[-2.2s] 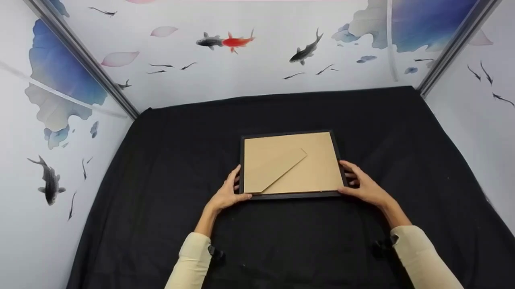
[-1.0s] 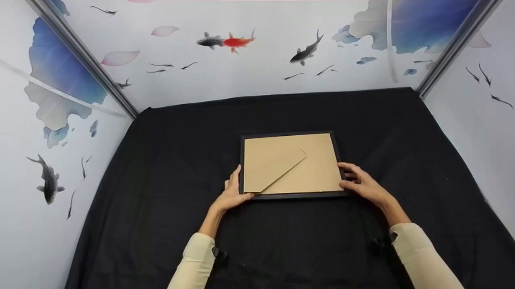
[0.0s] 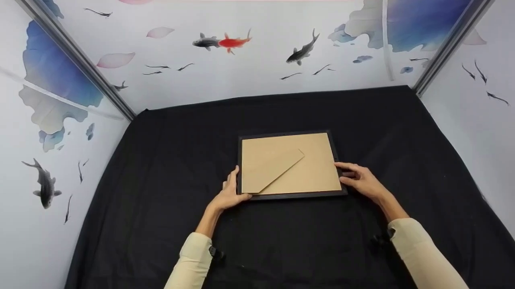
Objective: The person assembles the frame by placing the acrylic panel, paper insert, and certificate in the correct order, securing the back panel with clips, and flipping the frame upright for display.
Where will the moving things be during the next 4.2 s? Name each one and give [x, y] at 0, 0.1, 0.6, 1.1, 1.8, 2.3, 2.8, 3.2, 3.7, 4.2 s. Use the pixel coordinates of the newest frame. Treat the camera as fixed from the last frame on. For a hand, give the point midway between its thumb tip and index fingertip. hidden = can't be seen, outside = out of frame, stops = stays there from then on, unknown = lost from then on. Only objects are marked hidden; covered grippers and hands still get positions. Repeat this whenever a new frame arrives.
left hand: [249, 181] [249, 181] [247, 181] [246, 182] [246, 182] [247, 182] [255, 183] [258, 188] [258, 184] [253, 179]

